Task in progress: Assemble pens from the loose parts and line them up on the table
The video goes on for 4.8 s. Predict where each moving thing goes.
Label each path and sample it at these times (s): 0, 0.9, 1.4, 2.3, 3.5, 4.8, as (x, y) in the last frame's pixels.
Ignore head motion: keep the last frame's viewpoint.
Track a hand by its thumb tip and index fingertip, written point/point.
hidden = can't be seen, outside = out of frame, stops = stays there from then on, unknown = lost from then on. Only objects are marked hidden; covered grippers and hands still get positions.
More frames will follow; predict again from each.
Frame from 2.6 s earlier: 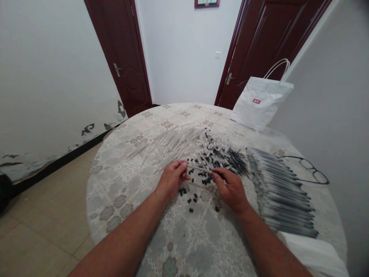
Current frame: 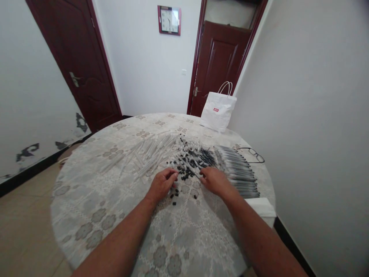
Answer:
left hand: (178, 174)/(178, 176) (179, 176)/(179, 178) (177, 177)/(179, 178) (179, 181)/(181, 183) (170, 166)/(172, 169) (165, 163)/(167, 166)
right hand: (203, 178)/(202, 176) (194, 175)/(194, 175) (194, 172)/(195, 170) (189, 170)/(190, 170) (191, 171)/(190, 169) (187, 167)/(189, 165)

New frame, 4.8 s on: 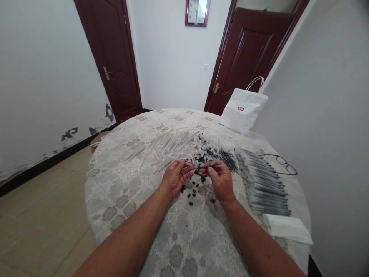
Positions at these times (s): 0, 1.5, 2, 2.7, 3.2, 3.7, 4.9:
small pen tip: hidden hidden (210, 168) (200, 171) (199, 170) (201, 169) hidden
left hand: (186, 160)/(187, 163) (187, 161)/(189, 165) (190, 164)/(189, 164) (192, 167)/(192, 164) stops
right hand: (209, 167)/(210, 166) (215, 172)/(212, 171) (210, 171)/(208, 170) (202, 171)/(201, 168) (202, 171)/(200, 168) (204, 170)/(201, 171) (203, 171)/(201, 173)

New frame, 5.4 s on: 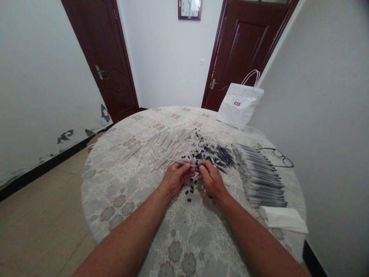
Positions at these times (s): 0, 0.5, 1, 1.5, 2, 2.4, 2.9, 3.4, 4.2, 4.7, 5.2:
translucent pen barrel: (183, 162) (185, 164) (195, 162) (216, 155) (216, 155) (219, 154) (204, 158) (192, 161) (186, 164) (189, 166) (194, 168)
small black end cap: hidden hidden hidden hidden hidden (197, 165) (181, 156) (176, 159) hidden hidden hidden
left hand: (191, 165)/(191, 163) (192, 166)/(192, 164) (188, 161)/(188, 160) (199, 178)/(199, 172) (200, 178)/(200, 175) (197, 170)/(198, 166) (181, 161)/(179, 155) (178, 160)/(175, 158) (175, 158)/(176, 155) (176, 158)/(177, 156) (189, 164)/(190, 160)
right hand: (201, 168)/(199, 171) (199, 168)/(199, 175) (210, 161)/(208, 172) (228, 157)/(226, 156) (223, 161)/(219, 158) (229, 157)/(226, 155) (220, 161)/(216, 158) (209, 167)/(205, 163) (198, 172)/(194, 168) (197, 170)/(196, 173) (199, 173)/(198, 173)

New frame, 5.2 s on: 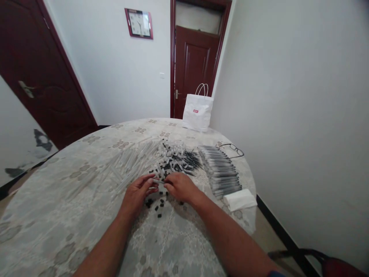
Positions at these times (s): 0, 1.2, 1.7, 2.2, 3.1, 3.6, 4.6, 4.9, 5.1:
translucent pen barrel: (160, 182) (211, 153) hidden hidden hidden hidden hidden hidden hidden
left hand: (153, 180)/(155, 175) (160, 185)/(160, 189) (150, 182)/(154, 186) (154, 184)/(157, 185) (151, 179)/(151, 179) (152, 179)/(152, 180) (155, 181)/(155, 182) stops
right hand: (166, 186)/(165, 186) (216, 157)/(213, 155) (168, 179)/(165, 178) (169, 174)/(167, 173) (185, 169)/(182, 167) (189, 169)/(190, 168) (185, 173)/(185, 172) (177, 176)/(182, 174) (182, 175)/(184, 175)

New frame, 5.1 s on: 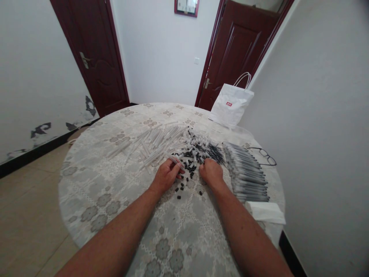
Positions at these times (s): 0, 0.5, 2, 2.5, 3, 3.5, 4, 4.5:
translucent pen barrel: (176, 162) (176, 160) (168, 157) (177, 162) (174, 161) stops
black ink refill: (203, 162) (203, 157) (188, 160) (187, 167) hidden hidden hidden hidden
small pen tip: hidden hidden hidden hidden (197, 164) (194, 161) (187, 164) (186, 162)
left hand: (182, 164)/(181, 165) (179, 160)/(178, 160) (174, 157)/(173, 157) (180, 162)/(180, 162) (176, 158)/(175, 160) (177, 159)/(176, 159) (178, 160)/(178, 158) (179, 161)/(179, 159)
right hand: (204, 165)/(205, 165) (206, 159)/(206, 156) (204, 156)/(197, 153) (203, 155)/(193, 155) (199, 168)/(196, 165) (195, 163)/(194, 161) (188, 166)/(187, 164) (188, 164)/(186, 163)

